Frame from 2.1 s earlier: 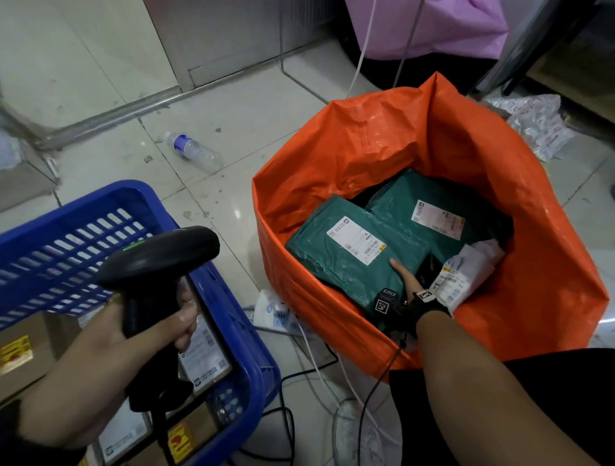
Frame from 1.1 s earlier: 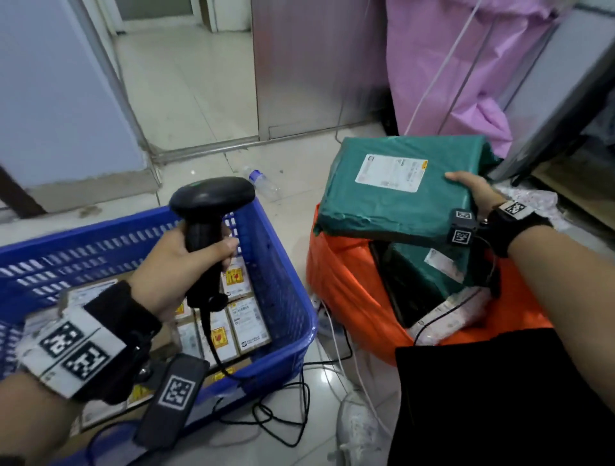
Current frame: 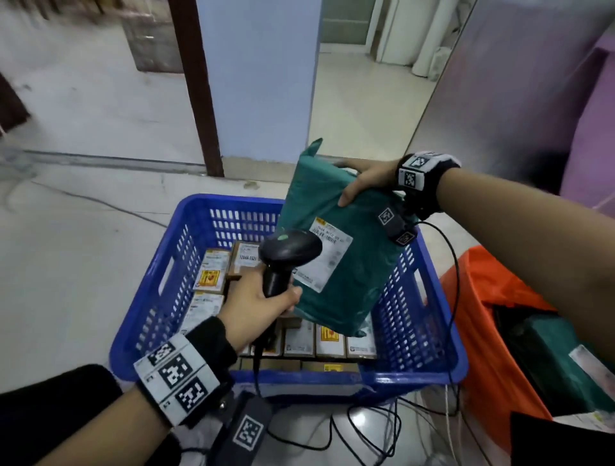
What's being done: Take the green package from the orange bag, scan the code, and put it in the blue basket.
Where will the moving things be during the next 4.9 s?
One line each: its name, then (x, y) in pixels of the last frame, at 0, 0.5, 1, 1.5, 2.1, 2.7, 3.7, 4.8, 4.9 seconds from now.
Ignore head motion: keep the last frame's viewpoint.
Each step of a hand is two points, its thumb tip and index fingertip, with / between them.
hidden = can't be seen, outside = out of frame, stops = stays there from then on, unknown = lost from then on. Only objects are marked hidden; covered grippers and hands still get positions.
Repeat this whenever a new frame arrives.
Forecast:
black handheld barcode scanner: (283, 267) (283, 275) (277, 269) (263, 258) (270, 262) (282, 263) (308, 258) (546, 289) (556, 295)
green package with white label: (338, 245) (337, 261) (341, 257) (358, 278) (355, 289) (347, 298) (333, 301) (340, 275) (340, 275)
left hand: (298, 287)/(290, 284) (298, 293)/(293, 292) (295, 288)/(289, 285) (284, 277)/(278, 271) (290, 276)/(283, 273) (301, 279)/(294, 280) (325, 276)/(319, 274) (558, 311)/(549, 303) (564, 317)/(556, 309)
right hand: (338, 208)/(328, 175) (337, 220)/(325, 193) (341, 217)/(332, 187) (357, 245)/(345, 216) (344, 250)/(335, 237) (362, 289)/(386, 275) (345, 295)/(369, 275) (575, 337)/(567, 344) (579, 341)/(567, 351)

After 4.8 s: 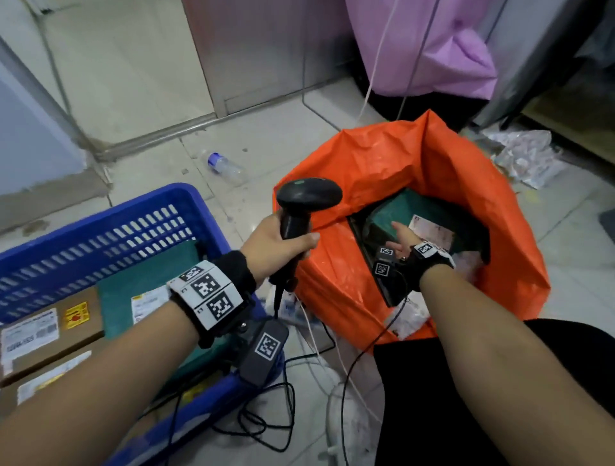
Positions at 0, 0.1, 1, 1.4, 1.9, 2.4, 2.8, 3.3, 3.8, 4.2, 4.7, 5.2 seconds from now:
black handheld barcode scanner: (300, 216) (319, 214) (313, 220) (274, 193) (118, 187) outside outside outside outside outside outside (101, 268)
green package with white label: (423, 221) (423, 221) (410, 222) (409, 217) (349, 167) (150, 223) (151, 285) (138, 289) (128, 295) (147, 298) (132, 303) (142, 286)
left hand: (318, 235)/(310, 230) (334, 233)/(326, 227) (328, 237)/(324, 234) (297, 214)/(292, 211) (171, 216)/(163, 211) outside outside (15, 365)/outside (2, 361)/outside outside (13, 351)/(8, 351) (141, 281)/(134, 281)
right hand: (390, 222)/(391, 229) (397, 223)/(397, 234) (388, 250)/(392, 253) (401, 242)/(409, 245) (385, 172)/(379, 169) (172, 184)/(165, 184) (156, 238)/(149, 239) (161, 248)/(157, 246) (162, 248)/(164, 253) (184, 254)/(185, 257) (160, 248)/(184, 254) (348, 211)/(354, 219)

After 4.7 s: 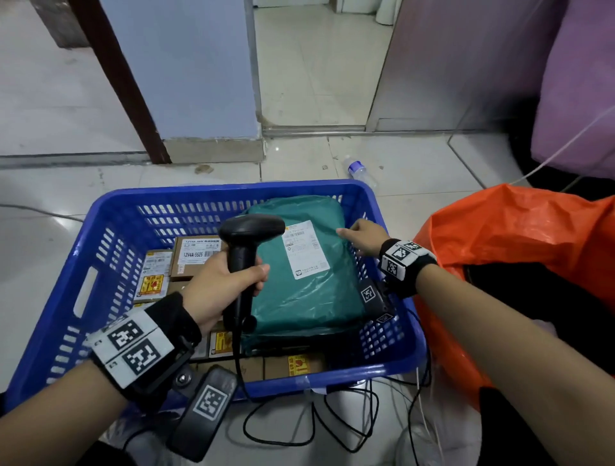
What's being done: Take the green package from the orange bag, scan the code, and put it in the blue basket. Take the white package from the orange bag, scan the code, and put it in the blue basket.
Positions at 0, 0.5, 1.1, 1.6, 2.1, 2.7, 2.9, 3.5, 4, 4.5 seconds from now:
black handheld barcode scanner: (245, 252) (363, 235) (460, 239) (446, 235) (414, 220) (216, 239) (156, 263) (115, 274) (134, 264) (156, 261)
long white package: (542, 366) (542, 366) (538, 340) (528, 340) (554, 278) (346, 242) (275, 232) (226, 204) (266, 241) (235, 250)
left hand: (269, 267)/(266, 266) (385, 258)/(379, 255) (481, 265)/(465, 260) (467, 263)/(445, 254) (433, 247)/(424, 238) (254, 269)/(246, 255) (195, 288)/(193, 276) (153, 290)/(154, 284) (171, 279)/(169, 274) (191, 276)/(190, 272)
right hand: (336, 229)/(351, 242) (503, 266)/(507, 277) (500, 359)/(509, 350) (480, 371)/(491, 361) (546, 305)/(545, 301) (385, 230)/(387, 208) (331, 207)/(328, 189) (277, 187)/(280, 178) (300, 276)/(301, 262) (265, 288)/(265, 285)

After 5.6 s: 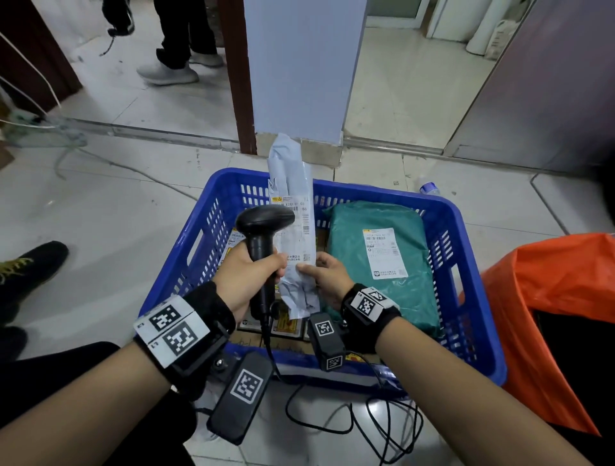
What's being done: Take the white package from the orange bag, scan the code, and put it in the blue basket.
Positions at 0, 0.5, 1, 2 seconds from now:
black handheld barcode scanner: (261, 242) (245, 223) (238, 228) (259, 217)
long white package: (293, 227) (303, 283) (271, 330) (299, 346)
left hand: (286, 255)/(282, 252) (270, 239)/(265, 237) (264, 242)/(259, 239) (284, 232)/(281, 230)
right hand: (295, 269)/(301, 262) (316, 286)/(312, 271) (309, 319)/(301, 310) (299, 309)/(303, 317)

